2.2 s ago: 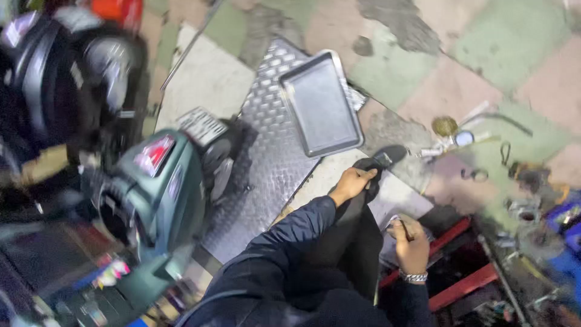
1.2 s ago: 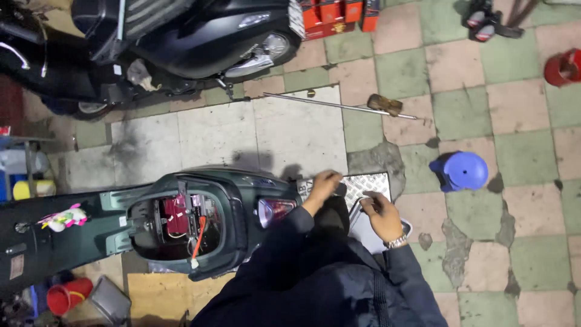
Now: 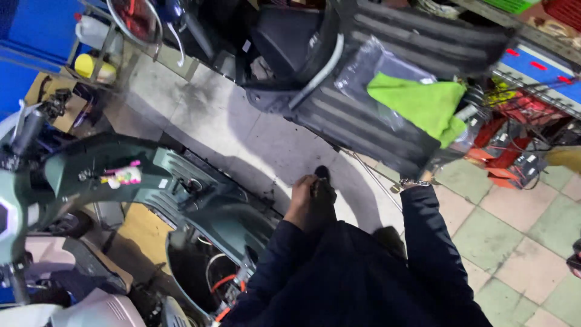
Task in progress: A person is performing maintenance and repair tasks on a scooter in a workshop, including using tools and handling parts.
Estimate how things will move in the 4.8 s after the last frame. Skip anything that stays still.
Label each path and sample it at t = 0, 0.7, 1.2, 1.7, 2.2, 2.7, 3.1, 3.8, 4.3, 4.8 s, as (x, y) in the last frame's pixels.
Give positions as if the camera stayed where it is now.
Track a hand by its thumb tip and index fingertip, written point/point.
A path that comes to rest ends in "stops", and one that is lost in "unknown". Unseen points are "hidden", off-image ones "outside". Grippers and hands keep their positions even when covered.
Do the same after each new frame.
left hand: (313, 175)/(316, 178) (271, 146)/(274, 150) (253, 134)/(257, 136) (246, 140)/(247, 142) (233, 132)/(226, 142) (188, 111)/(189, 116) (157, 67)/(162, 61) (169, 67)/(173, 67) (175, 95)/(186, 94) (132, 102)/(143, 102)
right hand: (422, 139)/(412, 140) (384, 115)/(387, 121) (370, 116)/(381, 119) (340, 160)/(329, 160) (269, 150)/(271, 143) (210, 109)/(213, 106) (193, 82)/(205, 65) (190, 81)/(195, 75) (165, 105)/(175, 99) (134, 107)/(143, 101)

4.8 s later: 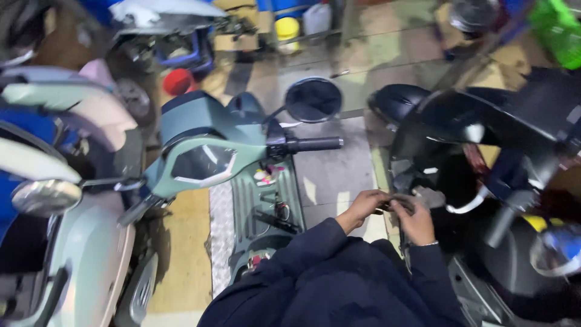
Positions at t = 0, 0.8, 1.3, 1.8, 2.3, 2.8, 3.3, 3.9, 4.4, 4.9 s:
left hand: (391, 196)/(391, 197) (391, 99)/(385, 100) (353, 86)/(351, 88) (326, 39)/(326, 40) outside outside outside outside outside (423, 90)/(422, 95)
right hand: (387, 200)/(392, 196) (350, 63)/(352, 59) (336, 54)/(334, 55) (342, 26)/(341, 27) outside outside outside outside (398, 5)/(397, 18) (407, 103)/(405, 113)

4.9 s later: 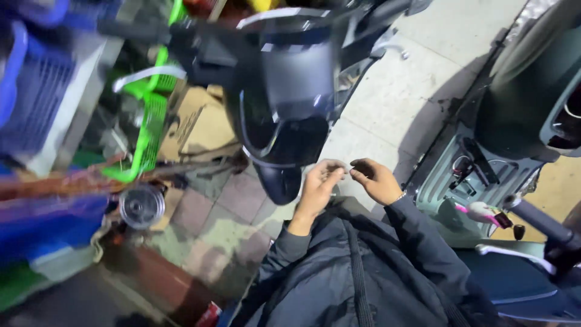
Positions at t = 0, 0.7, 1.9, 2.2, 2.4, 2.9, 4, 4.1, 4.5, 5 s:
left hand: (343, 170)/(344, 165) (448, 65)/(443, 68) outside outside outside outside outside outside outside outside
right hand: (349, 170)/(351, 163) (474, 46)/(473, 48) outside outside outside outside outside outside outside outside

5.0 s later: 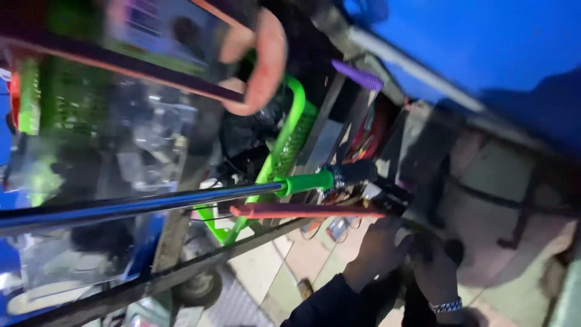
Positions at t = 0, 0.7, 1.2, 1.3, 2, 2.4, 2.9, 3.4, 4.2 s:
left hand: (412, 238)/(406, 225) (417, 218)/(412, 212) (405, 203)/(385, 176) (395, 199)/(377, 176) (404, 205)/(385, 181) (359, 230)/(339, 211) (272, 278)/(261, 256) outside outside
right hand: (412, 251)/(419, 243) (452, 234)/(461, 222) (434, 208)/(433, 194) (437, 204)/(433, 191) (440, 195)/(436, 173) (393, 202)/(391, 178) (340, 214)/(336, 192) (268, 314)/(263, 295) outside

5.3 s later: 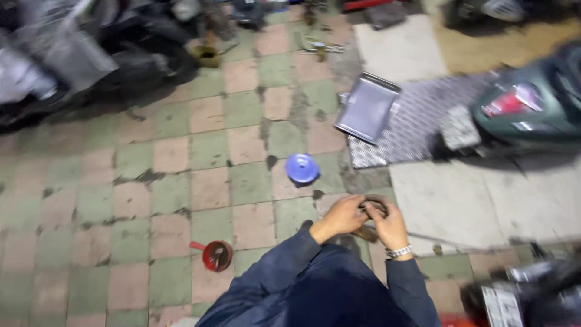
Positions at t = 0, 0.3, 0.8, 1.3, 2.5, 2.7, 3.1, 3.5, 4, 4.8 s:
left hand: (368, 213)/(363, 207) (318, 164)/(314, 162) (230, 143)/(228, 146) (167, 105)/(171, 111) outside outside outside outside outside outside
right hand: (364, 203)/(365, 195) (318, 159)/(317, 153) (224, 138)/(222, 138) (160, 103)/(159, 105) outside outside outside outside outside outside

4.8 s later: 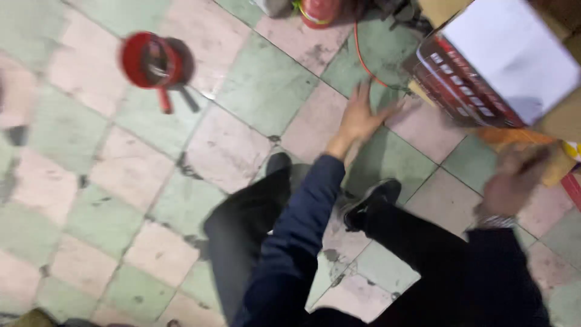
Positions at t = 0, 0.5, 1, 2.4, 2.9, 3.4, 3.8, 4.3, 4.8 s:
white styrofoam box: (272, 5) (272, 5) (272, 5) (272, 5) (272, 5) (272, 5) outside outside outside
red printed gift box: (490, 68) (475, 16) (506, 41) (487, 49) (480, 45) hidden hidden hidden hidden
left hand: (402, 106)/(380, 75) (489, 96)/(503, 34) (508, 104)/(520, 48) (493, 93)/(505, 57) (494, 105)/(500, 63) (355, 49)/(349, 39) (242, 3)/outside (263, 3)/outside outside

